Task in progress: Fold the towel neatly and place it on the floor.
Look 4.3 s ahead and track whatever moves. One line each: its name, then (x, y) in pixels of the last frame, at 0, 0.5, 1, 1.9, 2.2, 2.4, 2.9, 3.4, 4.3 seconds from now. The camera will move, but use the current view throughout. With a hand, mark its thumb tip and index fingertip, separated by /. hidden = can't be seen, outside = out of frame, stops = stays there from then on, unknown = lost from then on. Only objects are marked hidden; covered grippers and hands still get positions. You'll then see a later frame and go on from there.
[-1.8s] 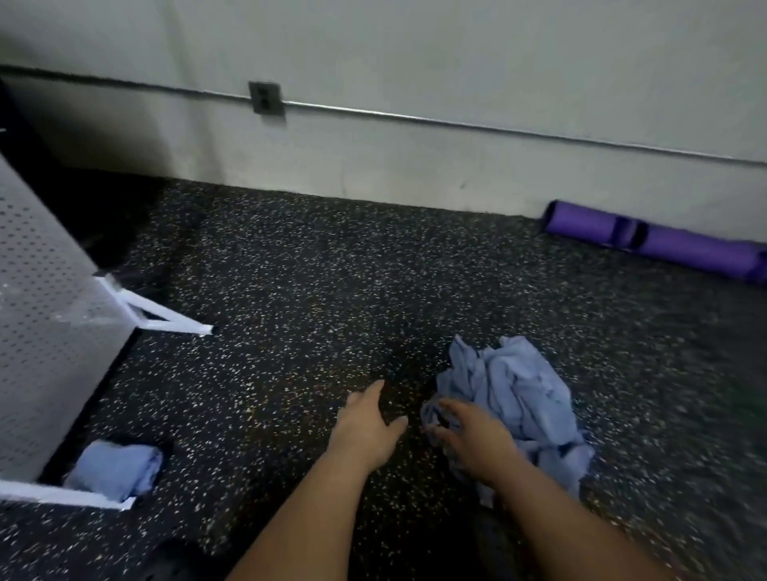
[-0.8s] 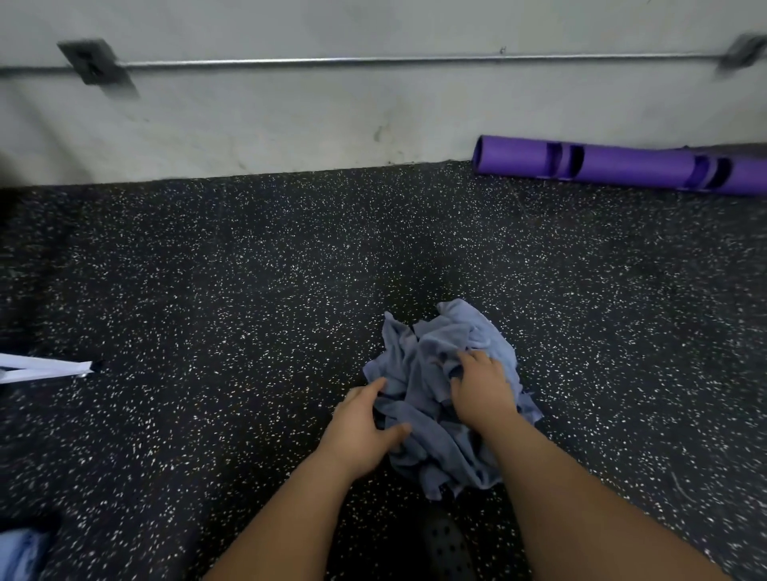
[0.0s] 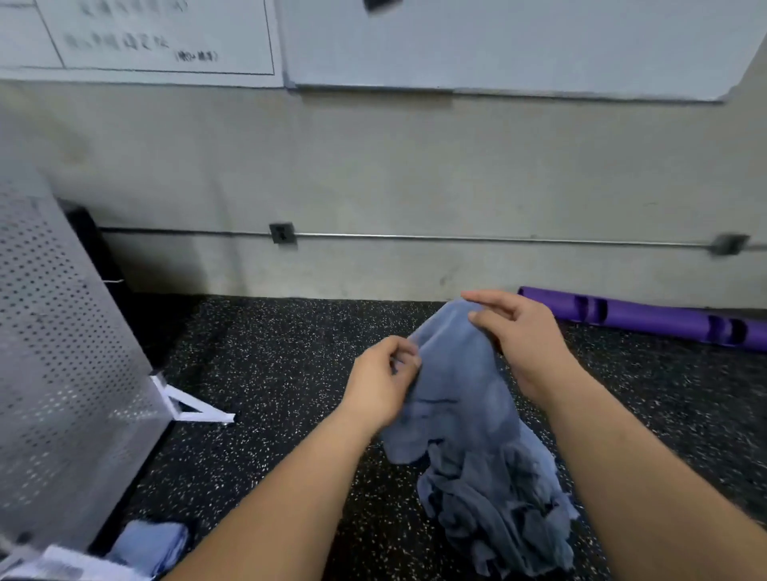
blue towel with Yoga Fitness logo: (453, 383) (326, 413) (362, 362) (373, 389) (358, 372) (376, 387) (374, 373) (370, 376) (365, 376)
left hand: (416, 361)/(418, 353) (313, 351)/(318, 356) (327, 318)/(327, 316) (333, 325)/(341, 330) (292, 321)/(301, 328) (274, 321)/(279, 325) (289, 324)/(292, 323) (339, 328)/(344, 316) (328, 334)/(333, 315)
right hand: (473, 320)/(464, 297) (391, 345)/(392, 336) (396, 313)/(393, 314) (418, 374)/(417, 374) (431, 387)/(428, 386) (445, 374)/(453, 382) (465, 334)/(461, 328) (385, 361)/(384, 352) (390, 351)/(396, 345)

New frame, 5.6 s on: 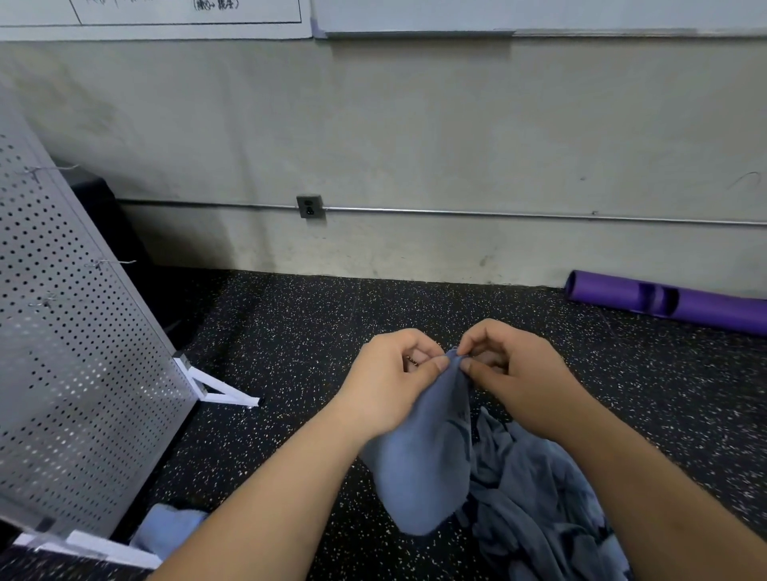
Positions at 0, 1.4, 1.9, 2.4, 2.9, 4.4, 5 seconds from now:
blue towel with Yoga Fitness logo: (425, 449) (466, 390) (518, 415) (452, 431) (475, 393) (429, 387) (443, 378)
left hand: (444, 362)/(442, 361) (379, 371)/(372, 361) (437, 383)/(456, 350) (450, 387)/(433, 378) (417, 385)/(423, 380) (338, 325)/(338, 323) (357, 338)/(356, 342)
right hand: (464, 364)/(461, 358) (568, 305)/(558, 299) (499, 338)/(487, 332) (516, 316)/(508, 312) (533, 307)/(525, 303) (544, 314)/(538, 308) (567, 310)/(554, 294)

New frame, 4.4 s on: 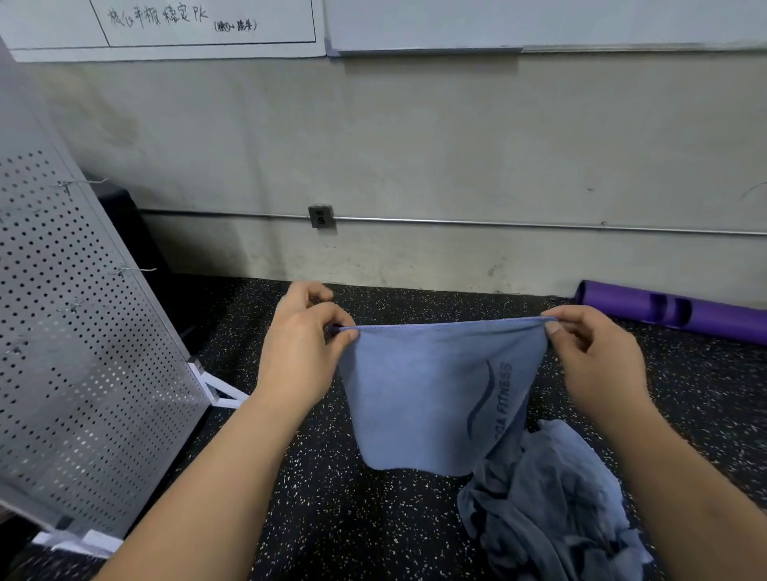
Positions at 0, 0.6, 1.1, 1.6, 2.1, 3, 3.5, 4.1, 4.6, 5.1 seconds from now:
blue towel with Yoga Fitness logo: (437, 393) (451, 385) (454, 397) (442, 378) (420, 375) (434, 393) (448, 361) (430, 385) (423, 370) (432, 412)
left hand: (349, 332)/(349, 330) (367, 344)/(366, 349) (365, 347)/(364, 348) (342, 329)/(340, 331) (330, 310)/(330, 308) (359, 314)/(356, 322) (334, 304)/(332, 311) (324, 303)/(324, 311) (319, 297)/(320, 308) (385, 321)/(383, 331)
right hand: (550, 324)/(544, 317) (573, 320)/(559, 304) (572, 320)/(558, 304) (559, 317)/(557, 314) (540, 324)/(540, 320) (539, 329)/(538, 326) (555, 317)/(553, 317) (545, 316)/(544, 313) (542, 311)/(540, 311) (489, 333)/(491, 333)

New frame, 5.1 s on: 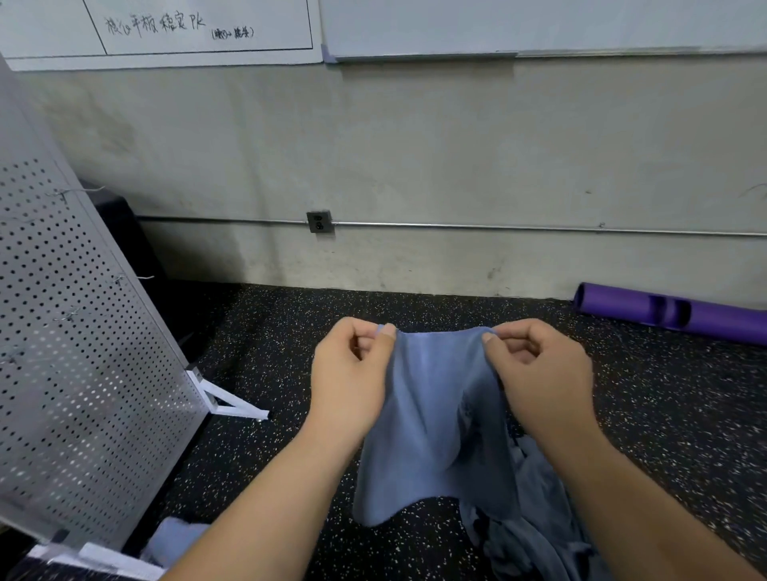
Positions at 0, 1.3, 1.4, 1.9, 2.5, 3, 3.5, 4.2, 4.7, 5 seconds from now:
blue towel with Yoga Fitness logo: (434, 419) (432, 420) (431, 419) (415, 406) (429, 403) (435, 422) (419, 401) (448, 410) (445, 387) (449, 396)
left hand: (385, 327)/(383, 338) (424, 356)/(428, 351) (431, 354)/(427, 346) (406, 350)/(410, 336) (388, 357)/(393, 348) (390, 358)/(394, 352) (393, 349)/(394, 348) (396, 341)/(393, 345) (397, 328)/(395, 334) (395, 329)/(395, 331)
right hand: (490, 339)/(492, 339) (442, 367)/(435, 353) (449, 367)/(431, 349) (465, 376)/(460, 344) (481, 374)/(483, 363) (485, 385)/(495, 374) (484, 372)/(496, 371) (498, 353)/(503, 336) (504, 338)/(508, 324) (502, 331)/(501, 315)

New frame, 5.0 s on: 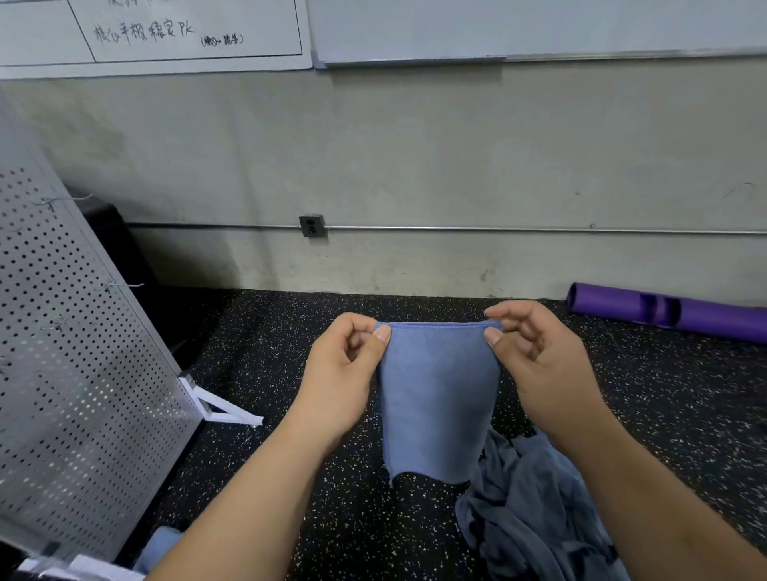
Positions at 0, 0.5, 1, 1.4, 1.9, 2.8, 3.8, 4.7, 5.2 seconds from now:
blue towel with Yoga Fitness logo: (437, 399) (454, 434) (414, 435) (430, 417) (438, 461) (396, 383) (382, 385) (380, 392) (383, 397)
left hand: (384, 333)/(383, 335) (428, 386)/(421, 378) (412, 371)/(417, 368) (391, 368)/(403, 345) (417, 368)/(421, 364) (292, 308)/(298, 309) (283, 311)/(291, 313) (280, 317)/(290, 321) (279, 320)/(290, 331)
right hand: (490, 333)/(488, 317) (451, 373)/(455, 353) (449, 368)/(453, 359) (440, 384)/(420, 360) (426, 397)/(432, 402) (486, 387)/(486, 382) (480, 400)/(489, 409) (486, 394)/(497, 413) (495, 388)/(500, 404)

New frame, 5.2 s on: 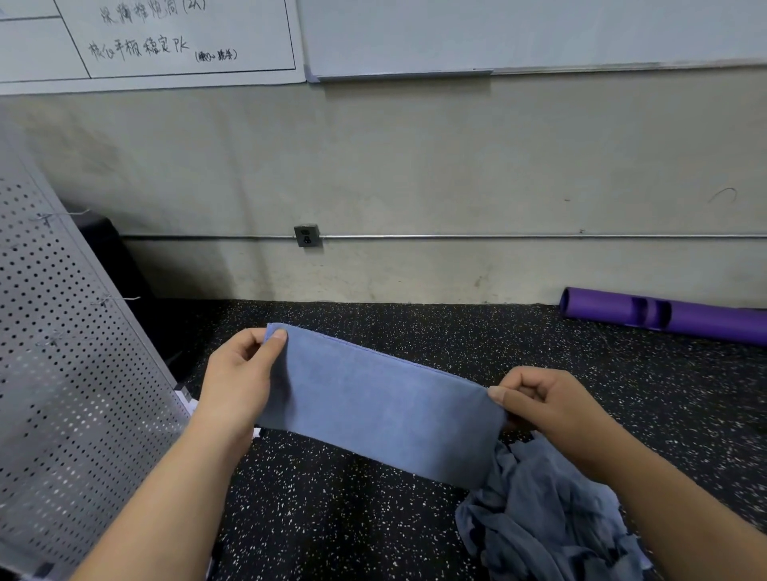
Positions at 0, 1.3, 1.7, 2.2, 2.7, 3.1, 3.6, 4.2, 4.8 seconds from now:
blue towel with Yoga Fitness logo: (381, 405) (393, 376) (415, 381) (425, 378) (433, 378) (429, 386) (432, 381) (432, 391) (428, 381)
left hand: (278, 331)/(289, 341) (276, 320)/(287, 323) (293, 327)/(300, 333) (303, 325)/(309, 331) (328, 343)/(331, 346) (326, 354)/(324, 355) (320, 338)/(321, 343) (325, 345)/(321, 331) (318, 354)/(323, 352)
right hand: (491, 394)/(497, 409) (498, 375)/(485, 357) (523, 343)/(513, 343) (542, 331)/(531, 342) (532, 336)/(528, 346) (534, 351)/(538, 351) (540, 335)/(533, 341) (533, 337)/(534, 324) (538, 356)/(516, 353)

